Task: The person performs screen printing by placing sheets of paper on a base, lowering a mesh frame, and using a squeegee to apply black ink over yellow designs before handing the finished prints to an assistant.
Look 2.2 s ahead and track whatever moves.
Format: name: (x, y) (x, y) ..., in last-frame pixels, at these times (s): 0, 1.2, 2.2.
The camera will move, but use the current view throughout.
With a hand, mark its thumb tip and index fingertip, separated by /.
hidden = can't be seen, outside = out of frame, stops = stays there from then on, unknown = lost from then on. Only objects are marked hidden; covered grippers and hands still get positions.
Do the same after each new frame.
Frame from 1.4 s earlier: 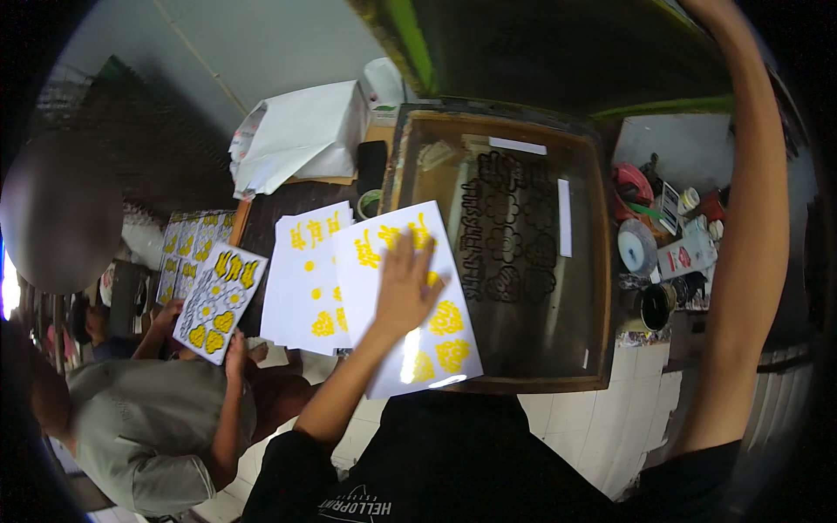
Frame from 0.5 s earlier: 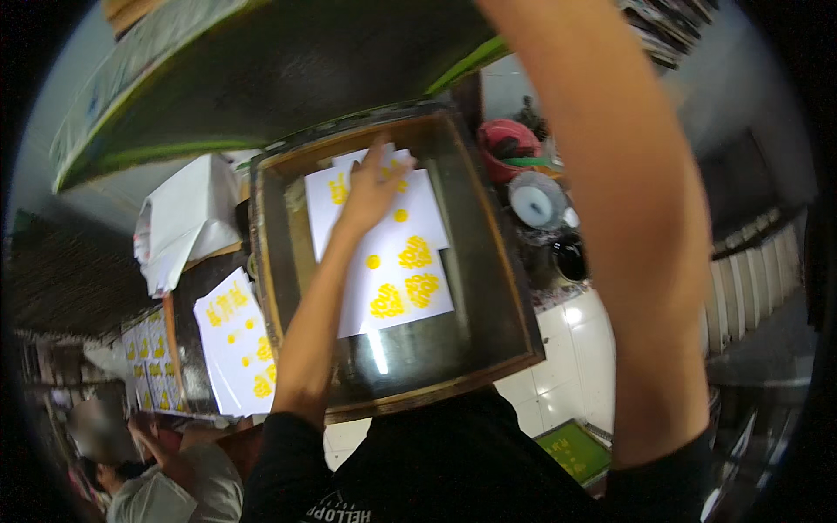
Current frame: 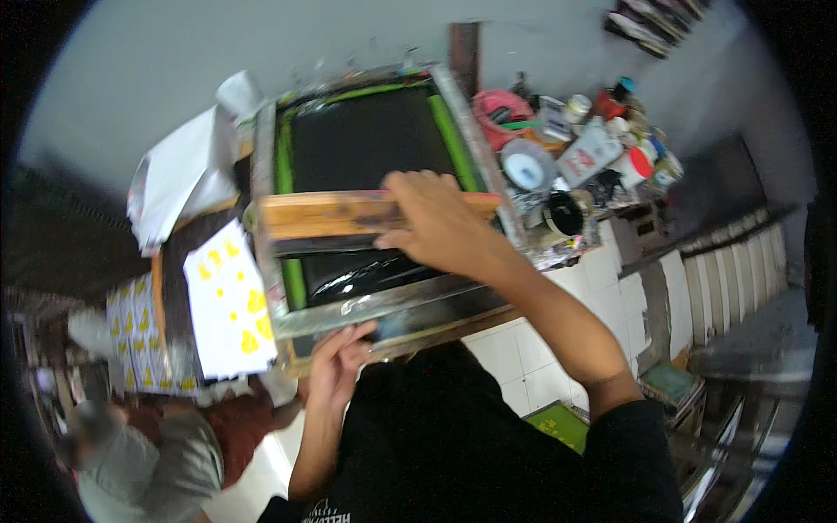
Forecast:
wooden squeegee: (377, 217) (354, 96) (393, 263)
left hand: (345, 328)/(355, 319) (356, 356)/(366, 361) (338, 336)/(364, 322)
right hand: (384, 241)/(393, 201) (357, 105)/(358, 83) (400, 274)/(400, 252)

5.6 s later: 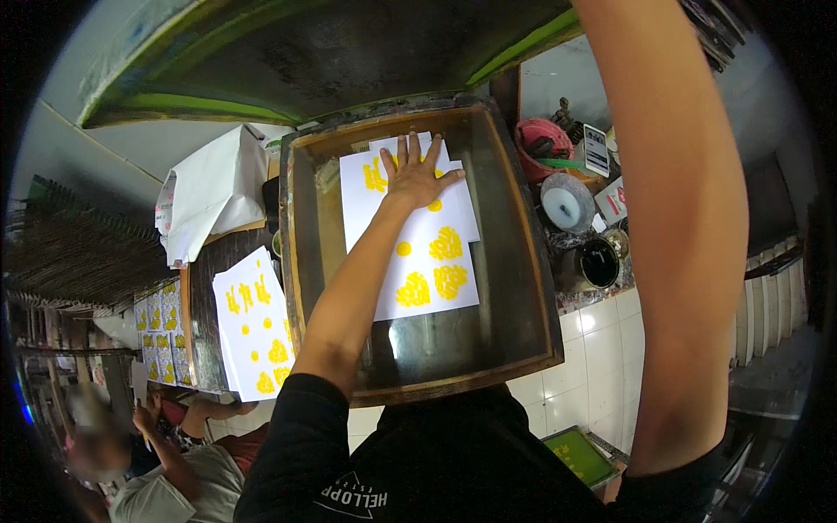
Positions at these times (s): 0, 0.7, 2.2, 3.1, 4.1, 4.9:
green-edged mesh screen frame: (333, 52) (356, 84) (412, 236) (396, 241) hidden hidden
wooden squeegee: hidden (286, 9) (387, 126) (414, 296) hidden hidden
paper sheet with yellow designs: (411, 233) (404, 238) (404, 238) (404, 238) (404, 238) (238, 344)
left hand: (462, 177)/(437, 139) (403, 172)/(398, 141) (375, 396)/(395, 397) (371, 379)/(390, 371) (348, 312)/(296, 279) (306, 369)/(290, 337)
right hand: outside outside (392, 141)/(388, 113) (423, 305)/(422, 287) unknown

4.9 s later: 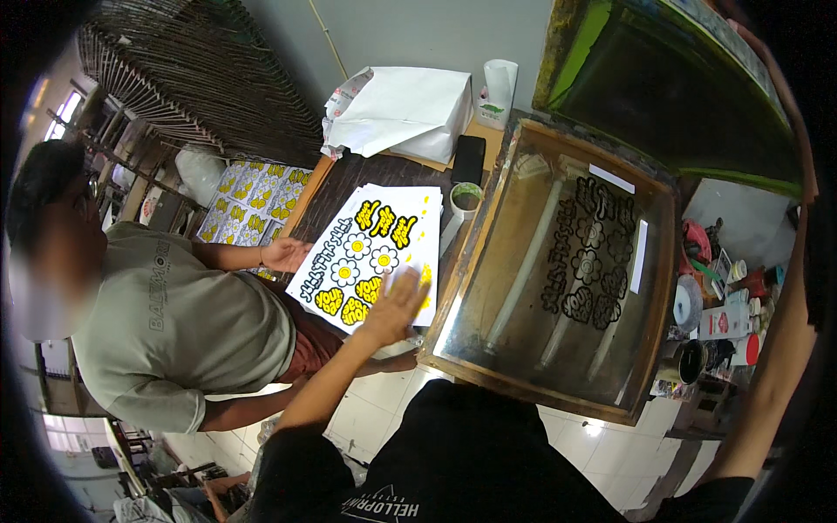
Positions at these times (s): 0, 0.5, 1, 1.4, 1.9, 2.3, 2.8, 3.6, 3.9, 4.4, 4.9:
green-edged mesh screen frame: hidden hidden hidden (678, 103) (689, 119) (699, 132) (590, 259) (579, 258) (575, 256) (582, 255) (595, 261)
wooden squeegee: hidden hidden hidden hidden hidden outside (580, 316) (603, 193) (604, 155) (605, 171) (582, 328)
paper sheet with yellow designs: (362, 258) (308, 239) (308, 239) hidden hidden hidden hidden hidden hidden hidden hidden
paper sheet with yellow designs: (385, 256) (384, 257) (460, 269) (485, 284) (559, 272) (625, 260) hidden hidden hidden hidden hidden
left hand: (408, 319)/(415, 282) (392, 333)/(404, 300) (487, 361)/(500, 334) (531, 269)/(529, 226) unknown

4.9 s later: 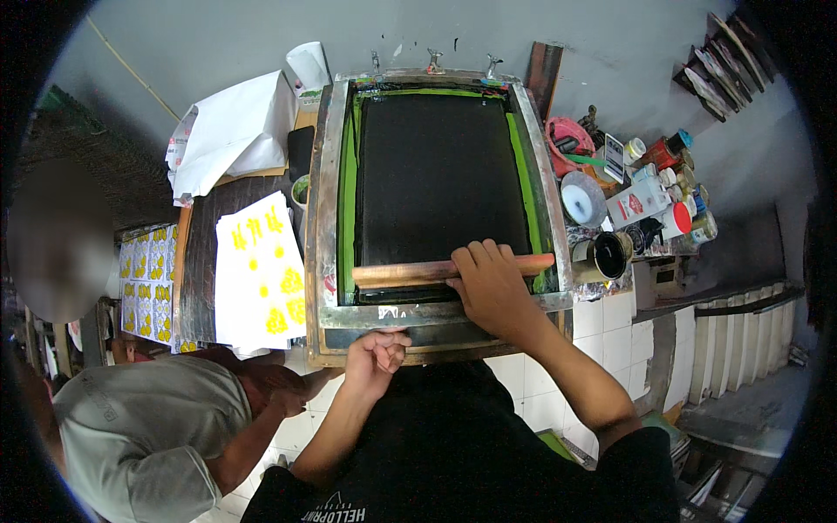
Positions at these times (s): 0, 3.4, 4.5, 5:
green-edged mesh screen frame: (441, 199) outside (439, 198) (435, 202)
wooden squeegee: (452, 272) hidden (439, 213) (431, 91)
paper sheet with yellow designs: (260, 271) (443, 192) hidden hidden
left hand: (386, 335)/(400, 334) (493, 123)/(476, 102) (387, 344)/(413, 341) (386, 354)/(413, 357)
right hand: (457, 281)/(459, 261) outside (446, 226)/(447, 203) (434, 106)/(436, 81)

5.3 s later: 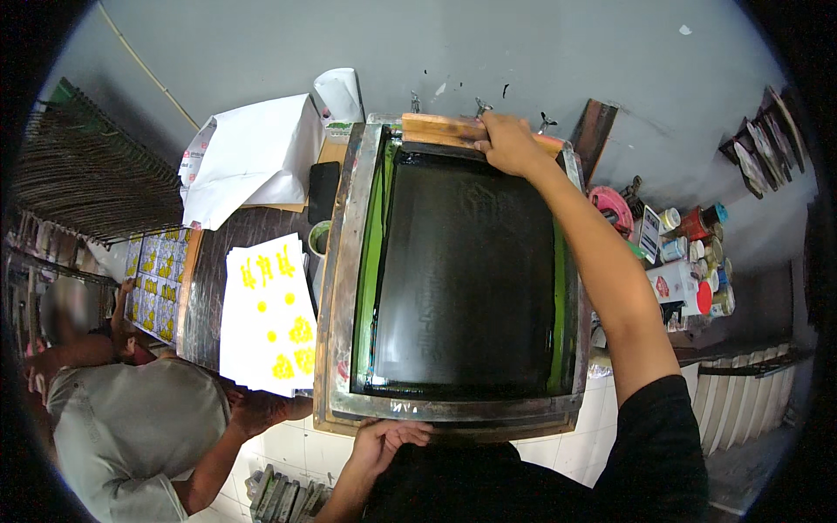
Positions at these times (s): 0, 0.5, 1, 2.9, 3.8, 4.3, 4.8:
green-edged mesh screen frame: (464, 271) (465, 280) (460, 377) (570, 43) (568, 53) (547, 49) (548, 77)
wooden squeegee: (480, 136) (470, 336) (519, 290) outside hidden hidden hidden
paper sheet with yellow designs: (268, 314) (268, 314) (268, 314) (293, 305) (392, 326) (453, 270) (469, 258)
left hand: (395, 419)/(418, 423) (397, 413)/(417, 413) (354, 398)/(393, 366) (350, 367)/(348, 339) (447, 367)/(441, 339) (523, 247)/(511, 206) (543, 221)/(524, 175)
right hand: (479, 145)/(485, 127) (476, 341)/(482, 323) (565, 327)/(607, 291) outside outside unknown

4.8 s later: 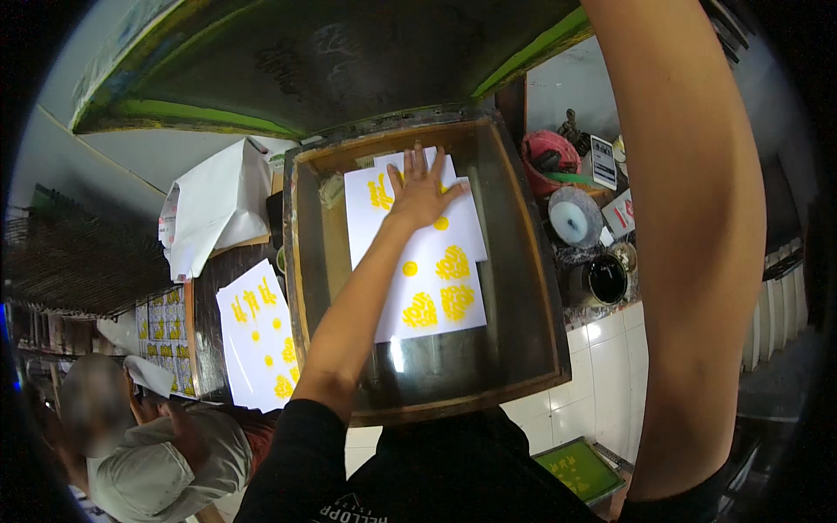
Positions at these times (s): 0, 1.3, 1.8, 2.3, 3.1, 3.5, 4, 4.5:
green-edged mesh screen frame: (333, 63) (400, 262) (399, 260) (390, 268) (223, 340) (177, 160) (270, 79) (352, 35)
wooden squeegee: hidden (389, 258) (375, 147) (379, 177) (158, 215) (202, 53) outside outside
paper sheet with yellow designs: (416, 246) hidden hidden hidden (365, 321) (364, 286) (264, 348) (226, 363)
left hand: (467, 188)/(438, 150) (366, 417)/(386, 421) (370, 426)/(385, 430) (361, 416)/(380, 423) (292, 357)/(293, 320) (327, 350)/(272, 315) (226, 398)/(226, 391) (313, 385)/(314, 365)
right hand: outside (399, 270)/(393, 247) (377, 155)/(377, 130) (382, 186)/(385, 165) (185, 240)/(202, 138) unknown

